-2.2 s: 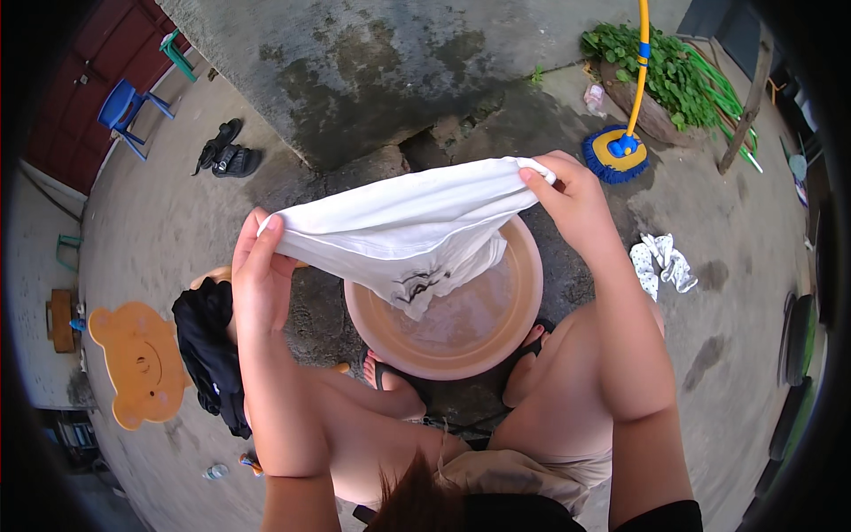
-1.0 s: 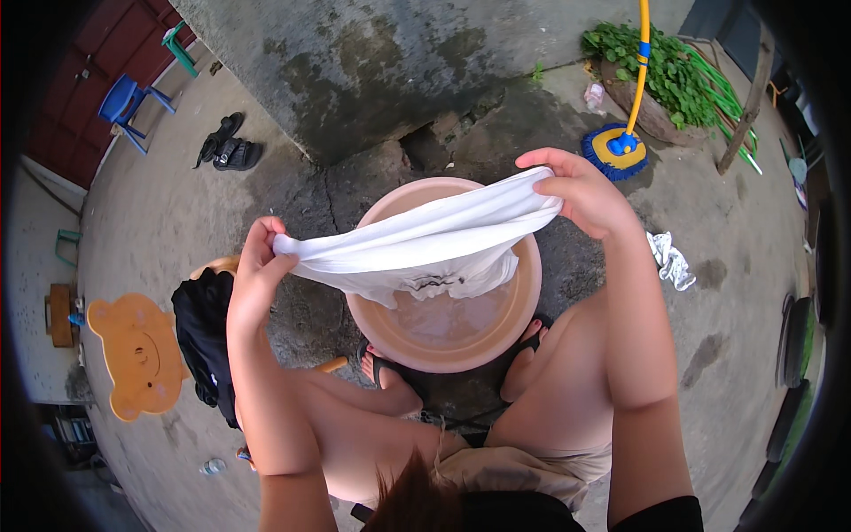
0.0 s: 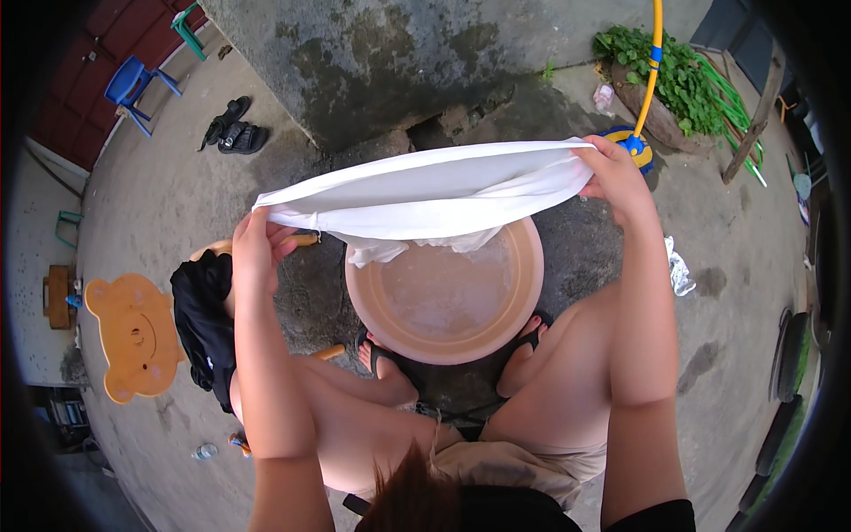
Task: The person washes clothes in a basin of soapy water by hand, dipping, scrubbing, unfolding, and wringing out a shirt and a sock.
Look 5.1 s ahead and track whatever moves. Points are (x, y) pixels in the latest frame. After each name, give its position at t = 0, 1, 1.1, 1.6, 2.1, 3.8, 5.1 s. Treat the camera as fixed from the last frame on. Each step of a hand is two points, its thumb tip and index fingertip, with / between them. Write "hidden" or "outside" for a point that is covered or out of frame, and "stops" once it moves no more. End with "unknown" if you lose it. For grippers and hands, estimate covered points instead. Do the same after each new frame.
white printed T-shirt: (425, 202) (426, 202) (419, 209) (434, 259) (445, 271) (437, 218) (425, 204)
left hand: (261, 204)/(275, 202) (272, 205)/(279, 197) (280, 207)/(287, 199) (425, 303)/(422, 304) (426, 324)/(422, 320) (281, 219)/(294, 207) (256, 191)/(269, 182)
right hand: (575, 147)/(568, 148) (558, 139)/(545, 134) (533, 153)/(525, 149) (471, 291)/(471, 288) (483, 312)/(481, 311) (613, 149)/(607, 141) (606, 153)/(594, 143)

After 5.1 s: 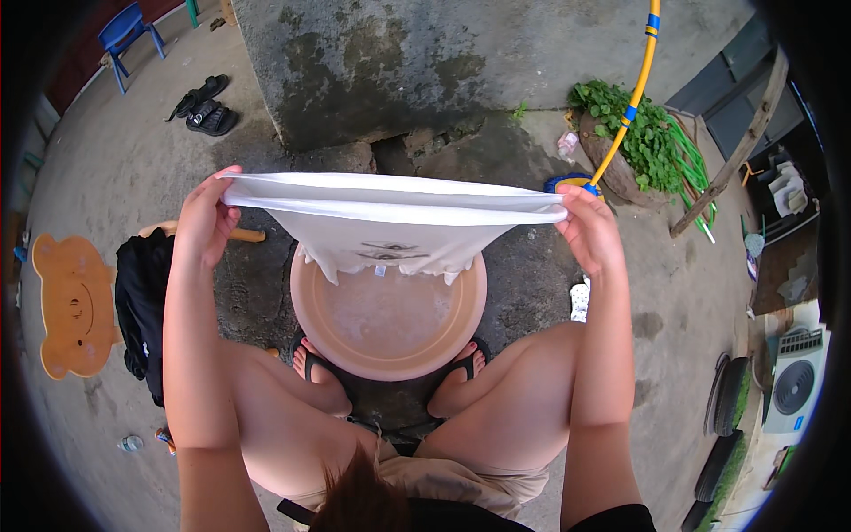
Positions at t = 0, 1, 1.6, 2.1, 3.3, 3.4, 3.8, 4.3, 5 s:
left hand: (225, 175)/(240, 168) (221, 181)/(232, 173) (221, 174)/(233, 167) (222, 176)/(235, 171) (231, 187)/(234, 182) (229, 182)/(233, 179) (218, 171)/(222, 167) (209, 164)/(208, 164) (250, 162)/(258, 181)
right hand: (569, 199)/(559, 188) (570, 199)/(555, 198) (564, 208)/(541, 188) (535, 211)/(539, 207) (559, 223)/(559, 207) (565, 221)/(563, 205) (558, 220)/(562, 207) (567, 200)/(565, 194) (559, 188)/(543, 197)

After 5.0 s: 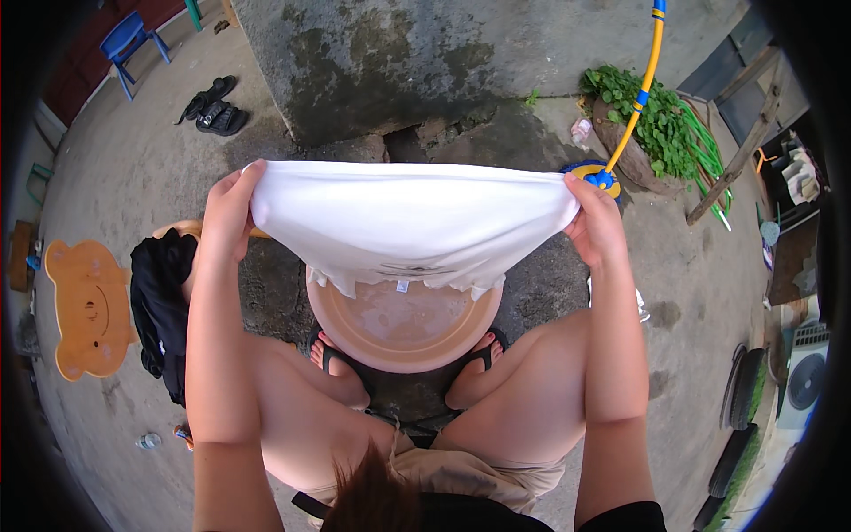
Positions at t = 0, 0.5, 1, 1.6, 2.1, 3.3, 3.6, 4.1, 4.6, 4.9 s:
white printed T-shirt: (412, 223) (404, 233) (406, 235) (415, 257) (405, 244) (371, 267) (372, 261) (374, 246) (377, 230) (384, 227)
left hand: (258, 160)/(268, 179) (336, 174)/(348, 180) (394, 188)/(398, 184) (416, 210)/(424, 199) (382, 213)/(389, 207) (332, 240)/(346, 234) (317, 231)/(332, 224) (291, 210)/(308, 204) (286, 198)/(302, 189) (288, 197)/(302, 188)
right hand: (571, 175)/(555, 184) (486, 187)/(474, 183) (427, 213)/(414, 197) (428, 199)/(424, 193) (444, 231)/(419, 215) (415, 293)/(399, 274) (414, 291)/(415, 279) (444, 257)/(444, 253) (462, 214)/(460, 200) (470, 208)/(463, 194)

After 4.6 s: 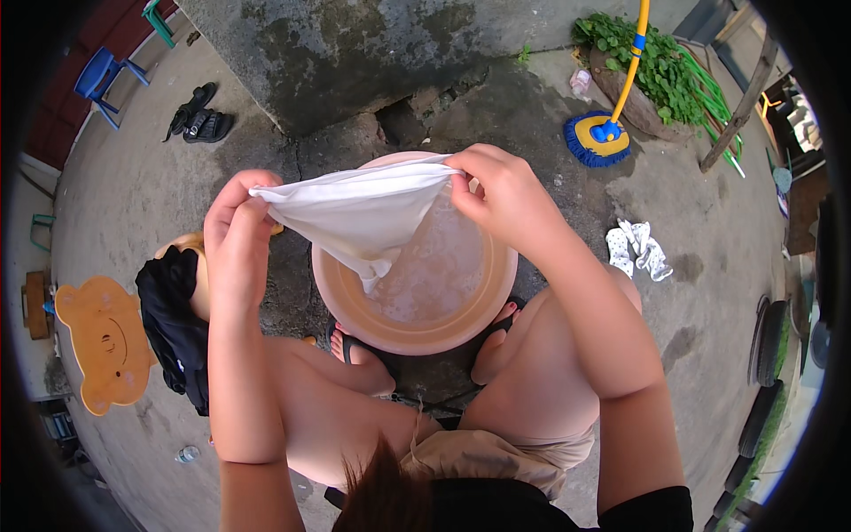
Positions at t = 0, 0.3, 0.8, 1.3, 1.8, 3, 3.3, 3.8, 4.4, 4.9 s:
white printed T-shirt: (362, 215) (369, 211) (381, 210) (385, 199) (410, 235) (417, 264) (413, 261) (387, 216) (379, 196) (399, 171)
left hand: (258, 199)/(274, 186) (260, 198)/(275, 185) (289, 184)/(300, 177) (285, 174)/(296, 160) (376, 232)/(375, 231) (412, 321)/(409, 316) (394, 286)/(394, 282) (306, 183)/(309, 178) (374, 135)/(366, 130) (358, 134)/(360, 122)
right hand: (456, 183)/(452, 168) (464, 175)/(454, 162) (465, 183)/(457, 169) (468, 159)/(457, 149) (462, 230)/(450, 223) (441, 306)/(442, 300) (447, 285)/(447, 279) (466, 179)/(467, 166) (409, 154)/(398, 132) (431, 135)/(425, 107)

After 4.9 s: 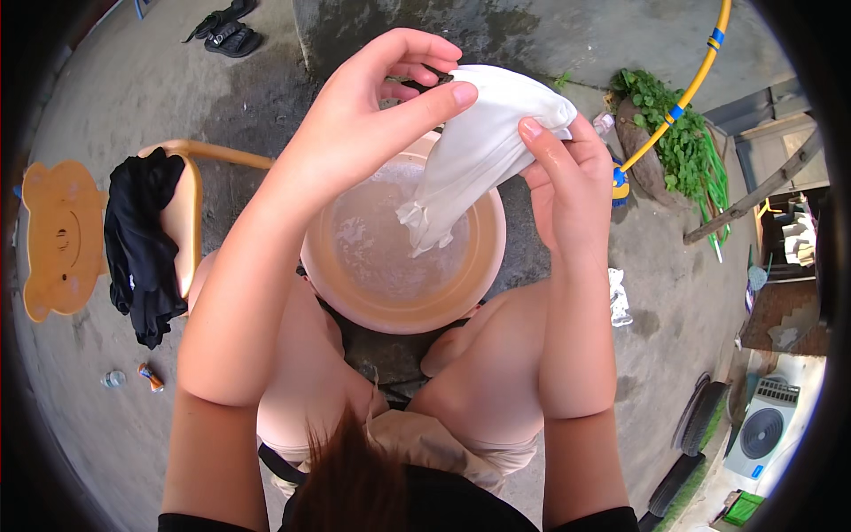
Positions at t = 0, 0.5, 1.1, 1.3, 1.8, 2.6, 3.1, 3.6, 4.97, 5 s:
white printed T-shirt: (479, 144) (459, 153) (435, 134) (430, 137) (446, 171) (414, 167) (431, 180) (451, 169) (462, 170) (460, 170)
left hand: (462, 91)/(459, 80) (452, 126)/(448, 120) (427, 86)/(421, 94) (417, 78)/(414, 85) (410, 144)/(394, 121) (389, 168)/(414, 115) (404, 157)/(403, 144) (431, 91)/(441, 110) (460, 209)/(462, 191) (461, 210)/(462, 194)
right hand: (525, 124)/(521, 96) (524, 128)/(518, 91) (437, 165)/(434, 119) (441, 156)/(424, 143) (478, 137)/(452, 139) (438, 172)/(446, 123) (456, 165)/(457, 147) (464, 103)/(466, 113) (512, 112)/(484, 112) (505, 116)/(481, 112)

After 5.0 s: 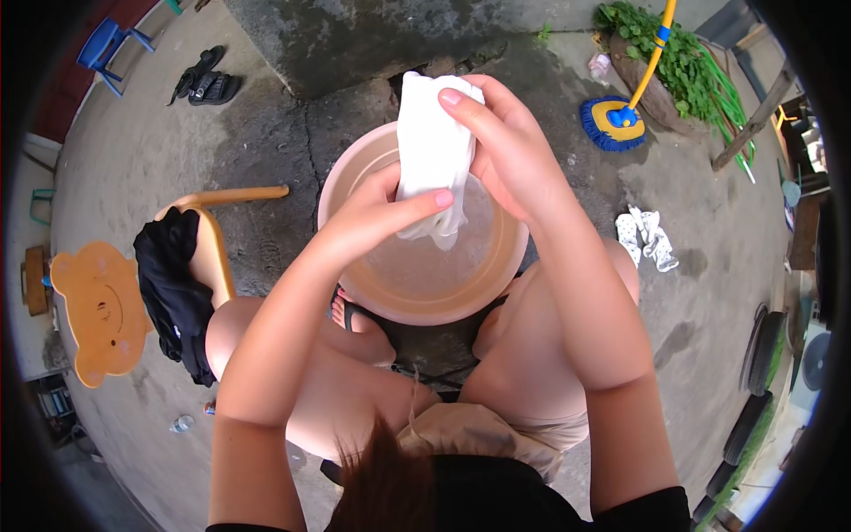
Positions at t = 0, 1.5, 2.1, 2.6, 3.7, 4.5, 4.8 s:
white printed T-shirt: (435, 153) (428, 145) (422, 189) (396, 187) (445, 184) (463, 196) (426, 176)
left hand: (447, 192)/(451, 175) (464, 203)/(459, 184) (438, 174)/(426, 202) (392, 125)/(420, 149) (470, 231)/(457, 185) (414, 180)/(459, 212) (408, 173)/(449, 191)
right hand: (454, 87)/(440, 90) (443, 87)/(455, 135) (430, 156)/(413, 174) (385, 238)/(381, 210) (429, 122)/(437, 159) (450, 116)/(459, 156) (397, 166)/(397, 155)

